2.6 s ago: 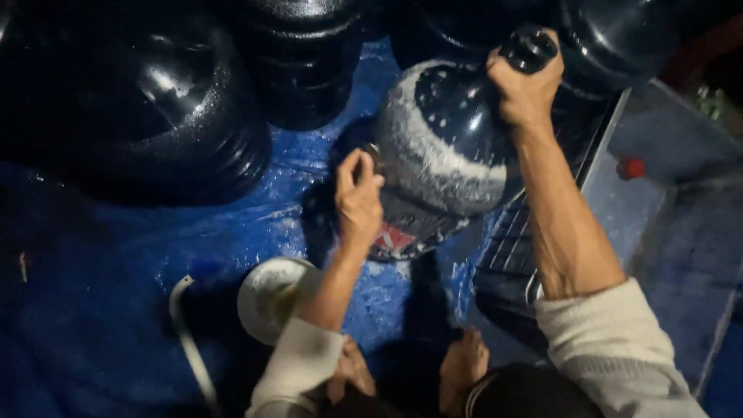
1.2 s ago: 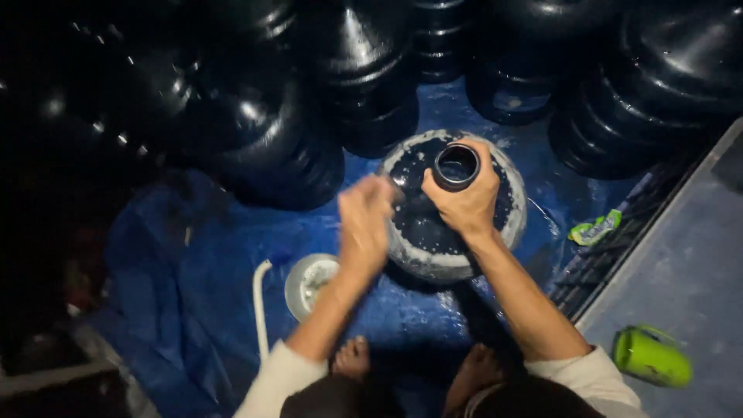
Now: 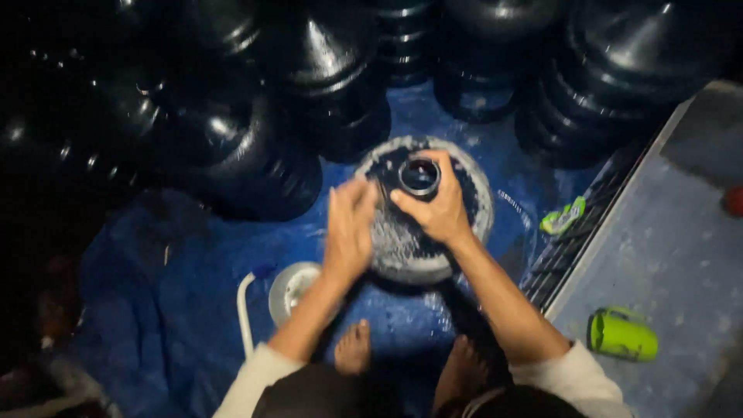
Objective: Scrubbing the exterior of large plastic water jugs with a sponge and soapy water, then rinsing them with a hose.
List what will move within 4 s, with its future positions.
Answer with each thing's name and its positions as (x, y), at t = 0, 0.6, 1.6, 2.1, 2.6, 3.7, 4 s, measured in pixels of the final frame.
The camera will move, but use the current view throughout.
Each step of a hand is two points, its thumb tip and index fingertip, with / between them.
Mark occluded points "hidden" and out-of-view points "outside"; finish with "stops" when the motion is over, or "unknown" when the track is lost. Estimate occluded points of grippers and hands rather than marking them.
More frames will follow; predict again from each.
small dark scrubbing sponge: (373, 192) (371, 191) (410, 235) (367, 186) (408, 226) (417, 245) (411, 236)
left hand: (364, 214)/(379, 193) (360, 211)/(365, 190) (386, 234)/(394, 207) (363, 211)/(366, 190) (388, 241)/(405, 221) (403, 236)/(406, 224) (397, 232)/(401, 210)
right hand: (390, 195)/(413, 159) (402, 202)/(404, 159) (402, 188)/(408, 155) (388, 179)/(422, 146) (398, 182)/(405, 147) (407, 177)/(410, 143) (398, 178)/(415, 139)

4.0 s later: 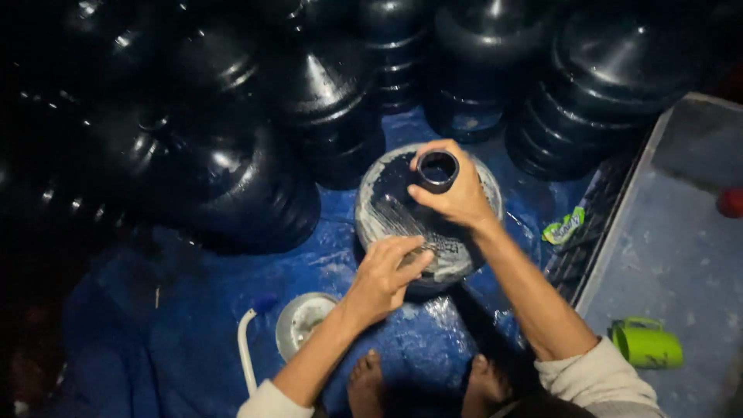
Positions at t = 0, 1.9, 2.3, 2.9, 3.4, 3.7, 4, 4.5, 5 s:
soapy large plastic water jug with red label: (427, 217) hidden hidden (466, 245) (469, 224) (466, 217) (478, 202) (462, 198) (438, 215)
small dark scrubbing sponge: (419, 257) (330, 330) (330, 330) hidden hidden hidden hidden hidden hidden
long curved white pipe brush with blue tip: (250, 377) (250, 377) outside outside outside outside outside (261, 313) (232, 327)
left hand: (415, 252)/(415, 229) outside outside outside outside outside outside (310, 269)/(255, 304) (330, 242)/(274, 261)

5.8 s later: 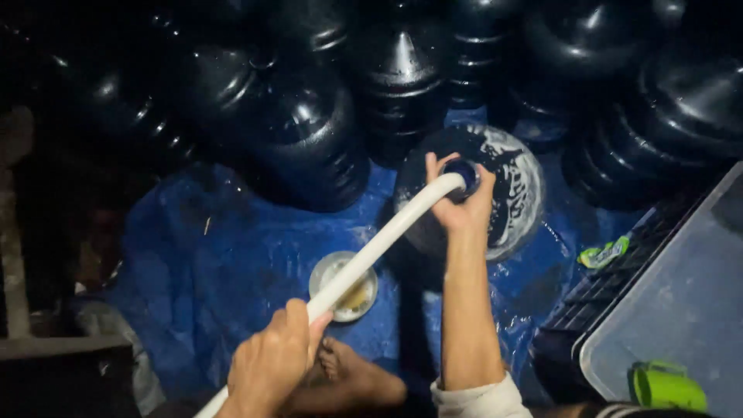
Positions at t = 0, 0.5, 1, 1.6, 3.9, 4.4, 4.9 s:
soapy large plastic water jug with red label: (474, 195) (492, 187) (488, 178) (479, 178) (466, 167) (469, 182) (472, 171)
long curved white pipe brush with blue tip: (331, 296) (409, 323) (416, 303) (407, 298) (412, 289) (411, 298) (413, 291)
left hand: (322, 315)/(293, 322) (372, 376)/(363, 356) (394, 318)/(393, 347) (407, 306)/(404, 322) (402, 300)/(405, 313) (409, 306)/(411, 321) (393, 313)/(397, 335)
right hand: (478, 157)/(463, 156) (431, 261)/(427, 260) (431, 255)/(424, 256) (419, 255)/(412, 259) (412, 261)/(408, 264) (415, 263)/(407, 268) (423, 254)/(415, 252)

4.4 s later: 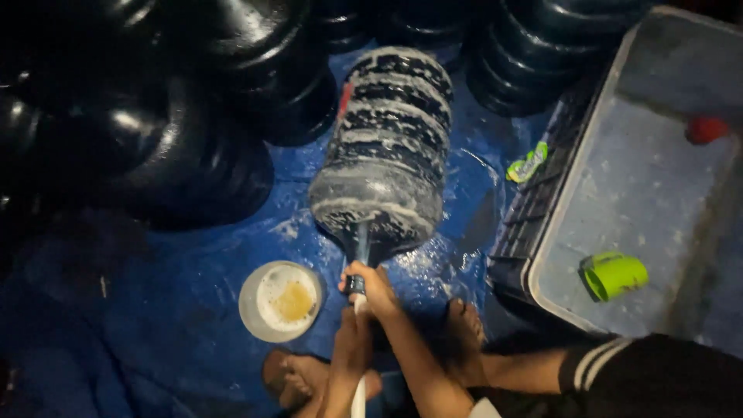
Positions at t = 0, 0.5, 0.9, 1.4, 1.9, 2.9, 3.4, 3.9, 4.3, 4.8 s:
soapy large plastic water jug with red label: (383, 153) (382, 141) (384, 144) (386, 150) (386, 144) (379, 138) (397, 157) (398, 154) (398, 150) (392, 140)
left hand: (359, 315)/(367, 324) (344, 329)/(354, 355) (355, 319)/(365, 349) (363, 328)/(364, 337) (354, 310)/(366, 333) (363, 306)/(365, 329) (354, 320)/(362, 331) (363, 319)/(369, 316) (364, 326)/(358, 332) (358, 316)/(360, 336)
right hand: (351, 266)/(345, 273) (357, 255)/(348, 253) (360, 259)/(355, 258) (357, 263)/(352, 261) (357, 267)/(352, 263) stops

